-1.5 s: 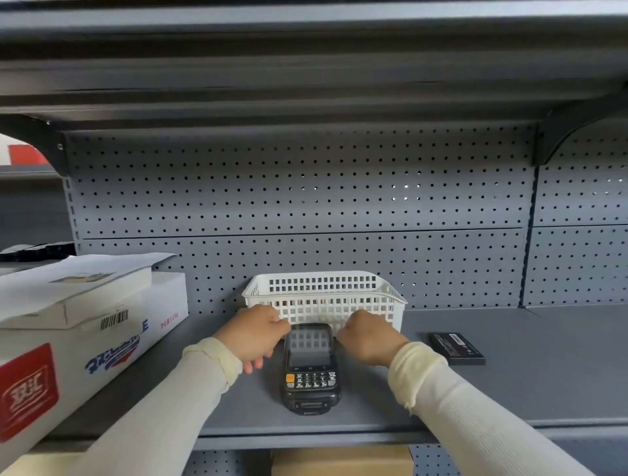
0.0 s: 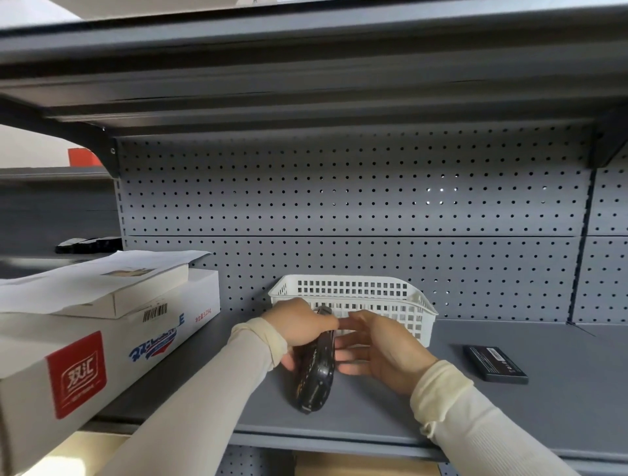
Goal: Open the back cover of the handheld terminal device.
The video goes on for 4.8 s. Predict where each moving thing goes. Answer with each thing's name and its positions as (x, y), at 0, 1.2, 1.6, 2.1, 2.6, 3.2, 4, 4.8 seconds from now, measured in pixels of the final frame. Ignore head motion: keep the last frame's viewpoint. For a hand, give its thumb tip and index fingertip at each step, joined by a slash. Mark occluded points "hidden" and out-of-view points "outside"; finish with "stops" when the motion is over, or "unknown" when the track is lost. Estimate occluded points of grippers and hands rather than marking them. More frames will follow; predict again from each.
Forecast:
black handheld terminal: (317, 363) (337, 368) (340, 372) (342, 377) stops
left hand: (338, 321)/(325, 332) (317, 335)/(330, 344) (319, 337)/(323, 357) (320, 342)/(309, 361) (318, 339)/(322, 330) (320, 341)/(321, 341) (321, 336)/(319, 344) (318, 341)/(326, 337)
right hand: (351, 316)/(331, 331) (354, 338)/(346, 347) (355, 343)/(350, 352) (355, 345)/(356, 361) (357, 342)/(352, 333) (355, 341)/(351, 334) (353, 336)/(348, 333) (361, 340)/(350, 331)

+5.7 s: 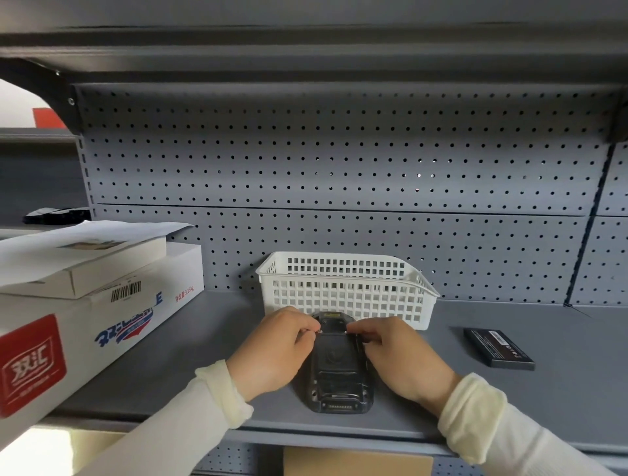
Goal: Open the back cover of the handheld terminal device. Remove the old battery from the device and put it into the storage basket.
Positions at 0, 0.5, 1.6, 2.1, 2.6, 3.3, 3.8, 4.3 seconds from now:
black back cover: (339, 358) (339, 358) (337, 347) (390, 317) (436, 355) (434, 373) (439, 388) (439, 388)
left hand: (312, 321)/(324, 315) (306, 320)/(322, 318) (323, 323)/(311, 315) (369, 294)/(355, 284) (414, 333)/(399, 318) (410, 349)/(395, 346) (386, 305)/(383, 301) (329, 367)/(327, 337)
right hand: (371, 334)/(339, 320) (362, 335)/(339, 325) (351, 335)/(358, 332) (400, 305)/(401, 288) (442, 343)/(439, 330) (427, 350)/(428, 337) (397, 328)/(386, 312) (339, 362)/(333, 337)

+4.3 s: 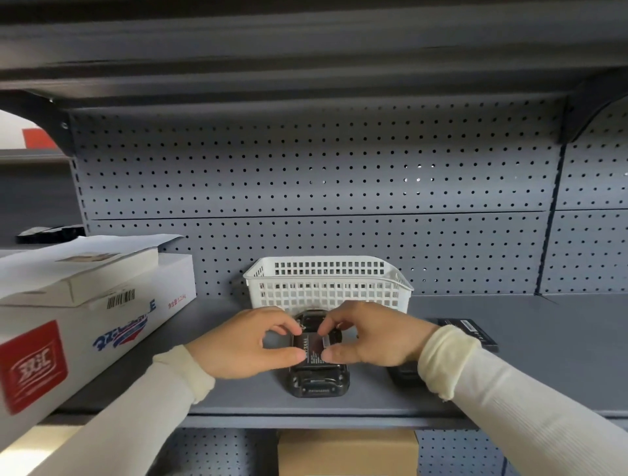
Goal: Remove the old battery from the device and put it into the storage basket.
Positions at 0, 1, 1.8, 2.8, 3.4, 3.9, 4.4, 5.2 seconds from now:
left hand: (309, 356)/(309, 332) (309, 360)/(306, 330) (308, 347)/(298, 336) (308, 359)/(309, 329) (307, 362)/(311, 330) (311, 361)/(310, 330) (310, 360)/(311, 330) (315, 340)/(302, 323)
right hand: (318, 352)/(315, 331) (329, 361)/(329, 330) (322, 359)/(322, 322) (321, 354)/(321, 315) (333, 362)/(326, 331) (332, 364)/(326, 333) (331, 363)/(327, 334) (322, 346)/(316, 318)

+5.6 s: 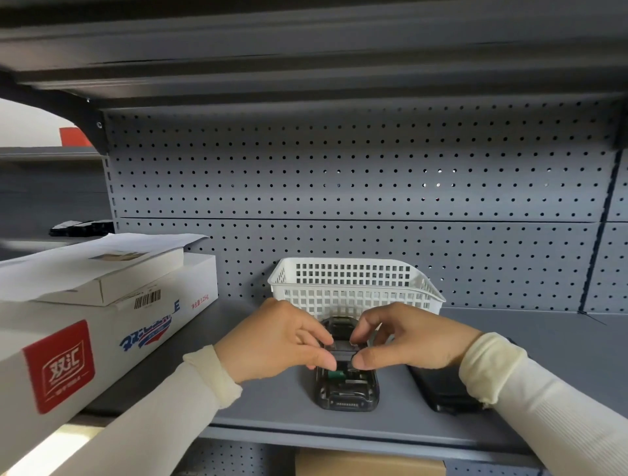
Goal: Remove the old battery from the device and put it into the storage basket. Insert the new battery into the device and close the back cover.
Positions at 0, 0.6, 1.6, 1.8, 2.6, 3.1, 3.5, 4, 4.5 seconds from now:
black rectangular battery (old): (342, 350) (344, 336) (359, 243) (353, 243) (328, 288) hidden hidden hidden hidden
left hand: (338, 359)/(337, 337) (341, 340)/(318, 347) (356, 258)/(359, 236) (353, 256)/(354, 235) (319, 289)/(324, 279) (325, 291)/(328, 287) (377, 230)/(378, 224) (500, 339)/(499, 322) (508, 375)/(466, 342)
right hand: (350, 361)/(349, 345) (354, 347)/(345, 331) (365, 259)/(359, 239) (360, 254)/(356, 238) (334, 295)/(339, 287) (337, 290)/(337, 293) (395, 240)/(393, 241) (517, 318)/(506, 313) (528, 377)/(498, 335)

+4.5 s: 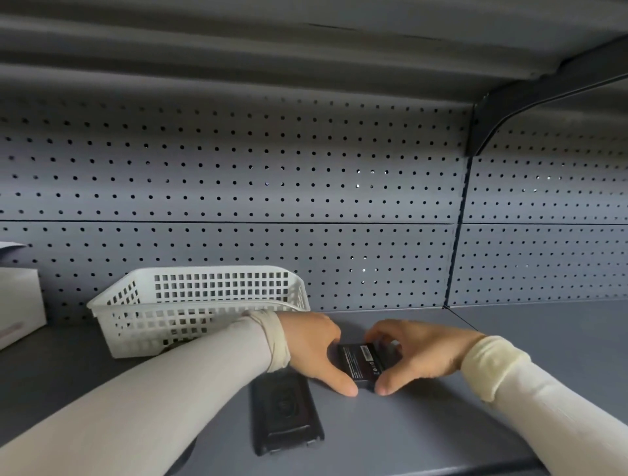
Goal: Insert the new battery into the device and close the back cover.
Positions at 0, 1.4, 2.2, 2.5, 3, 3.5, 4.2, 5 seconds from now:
black rectangular battery (new): (361, 363) (170, 377) (148, 407) (152, 407) (151, 405) (152, 407) (158, 404) hidden
left hand: (357, 389)/(329, 353) (149, 410)/(177, 361) (124, 436)/(167, 389) (123, 434)/(166, 385) (121, 438)/(169, 372) (139, 429)/(165, 385) (147, 413)/(171, 375) (274, 431)/(272, 359)
right hand: (374, 389)/(358, 343) (166, 409)/(188, 368) (136, 441)/(169, 399) (152, 433)/(178, 386) (157, 429)/(187, 383) (156, 427)/(188, 393) (169, 420)/(183, 391) (292, 416)/(292, 376)

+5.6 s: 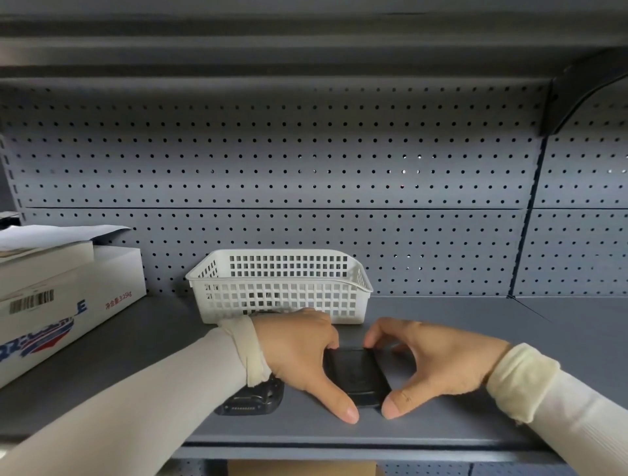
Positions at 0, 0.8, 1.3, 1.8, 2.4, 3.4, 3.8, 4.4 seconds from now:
black back cover: (355, 375) (282, 333) (259, 319) (253, 335) (255, 346) (257, 361) stops
left hand: (361, 421)/(328, 369) (264, 374)/(284, 299) (239, 373)/(259, 299) (240, 316)/(241, 314) (242, 317)/(243, 313) (244, 334)/(246, 336) (248, 336)/(247, 329) (248, 339)/(252, 330)
right hand: (381, 412)/(360, 346) (292, 365)/(287, 304) (277, 307)/(271, 298) (267, 320)/(264, 310) (269, 328)/(270, 315) (269, 331)/(271, 324) (267, 336)/(271, 326) (264, 342)/(269, 329)

